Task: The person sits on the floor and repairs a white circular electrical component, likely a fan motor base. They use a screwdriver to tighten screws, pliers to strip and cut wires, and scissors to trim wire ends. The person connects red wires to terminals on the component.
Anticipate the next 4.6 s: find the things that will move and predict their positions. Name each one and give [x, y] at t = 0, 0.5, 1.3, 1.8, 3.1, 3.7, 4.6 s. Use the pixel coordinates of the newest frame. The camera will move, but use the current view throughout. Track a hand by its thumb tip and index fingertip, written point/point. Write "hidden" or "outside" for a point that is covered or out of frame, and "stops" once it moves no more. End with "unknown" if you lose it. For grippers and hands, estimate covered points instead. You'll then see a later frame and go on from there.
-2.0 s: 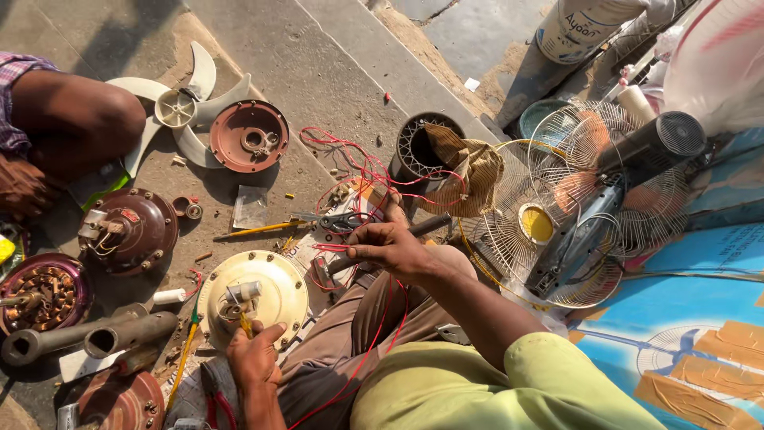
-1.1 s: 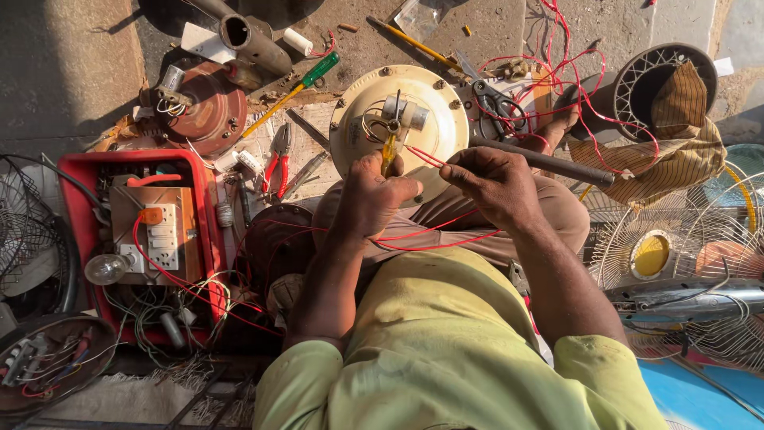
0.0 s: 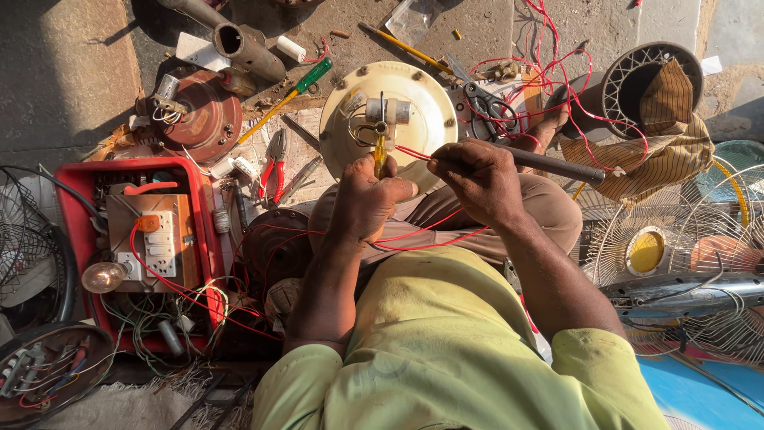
cream ceiling fan motor: [388, 128] [385, 132] [377, 132] [371, 131] [364, 130] stops
red test wires: [419, 155] [416, 153] [410, 154] [405, 154] [399, 151] stops
right hand: [433, 168]/[437, 158] [430, 162]/[432, 154] [422, 166]/[424, 160] [418, 167]/[419, 162] [413, 163]/[414, 160] stops

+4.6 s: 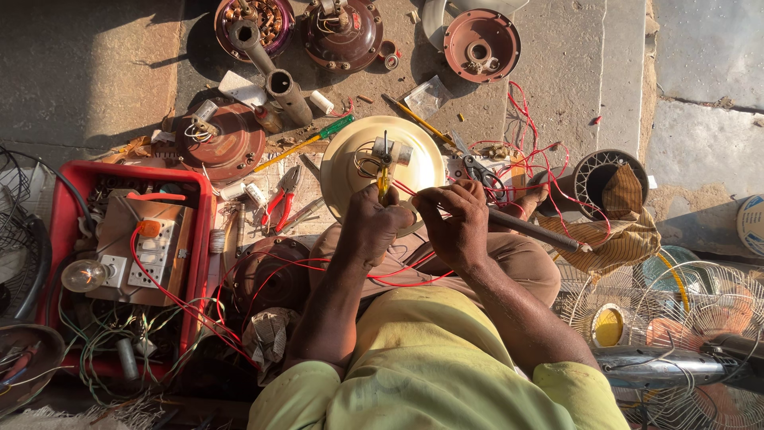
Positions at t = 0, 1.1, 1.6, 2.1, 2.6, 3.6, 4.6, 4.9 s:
cream ceiling fan motor: [382, 171] [380, 167] [379, 177] [383, 177] [396, 192] [400, 203] [373, 192] [373, 192]
small yellow screwdriver: [383, 180] [378, 177] [369, 184] [364, 190] [370, 205] [378, 209] [338, 214] [338, 214]
red test wires: [407, 190] [407, 188] [466, 158] [464, 170] [472, 178] [475, 184] [468, 177] [467, 167]
orange plug: [149, 228] [149, 228] [149, 228] [149, 228] [149, 228] [149, 228] [110, 281] [97, 309]
left hand: [408, 214]/[398, 207] [405, 212]/[395, 207] [403, 216]/[392, 211] [395, 230]/[386, 220] [411, 243]/[404, 236] [421, 239]/[414, 233] [151, 283]/[141, 281] [129, 311]/[111, 311]
right hand: [419, 201]/[419, 199] [417, 199]/[418, 196] [472, 163]/[469, 163] [468, 172]/[467, 178] [473, 184]/[471, 188] [477, 182]/[476, 185] [472, 184]/[472, 190] [473, 176]/[473, 185]

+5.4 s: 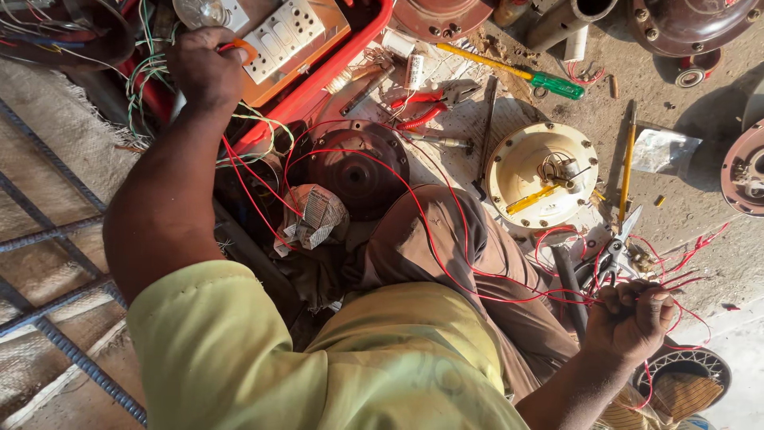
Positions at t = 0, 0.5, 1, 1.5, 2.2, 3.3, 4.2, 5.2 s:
cream ceiling fan motor: [542, 176] [542, 176] [542, 176] [542, 176] [615, 214] [623, 223] [618, 212] [625, 211]
small yellow screwdriver: [531, 199] [531, 199] [543, 195] [553, 190] [652, 269] [662, 288] [658, 276] [671, 279]
red test wires: [668, 284] [666, 296] [614, 279] [612, 285] [605, 257] [617, 261] [620, 254] [629, 250]
orange plug: [242, 51] [255, 63] [296, 57] stops
left hand: [240, 52]/[231, 37] [245, 63]/[245, 57] [516, 208]/[498, 195] [537, 212]/[523, 194] [578, 272]/[576, 251] [582, 283]/[587, 262] [586, 280]/[588, 255] [598, 277]/[601, 253]
right hand: [660, 295]/[653, 299] [652, 295]/[648, 307] [610, 290]/[608, 290] [608, 298]/[604, 298] [603, 277]/[605, 274] [616, 282]/[620, 276] [618, 277]/[623, 272] [627, 274]/[630, 267]

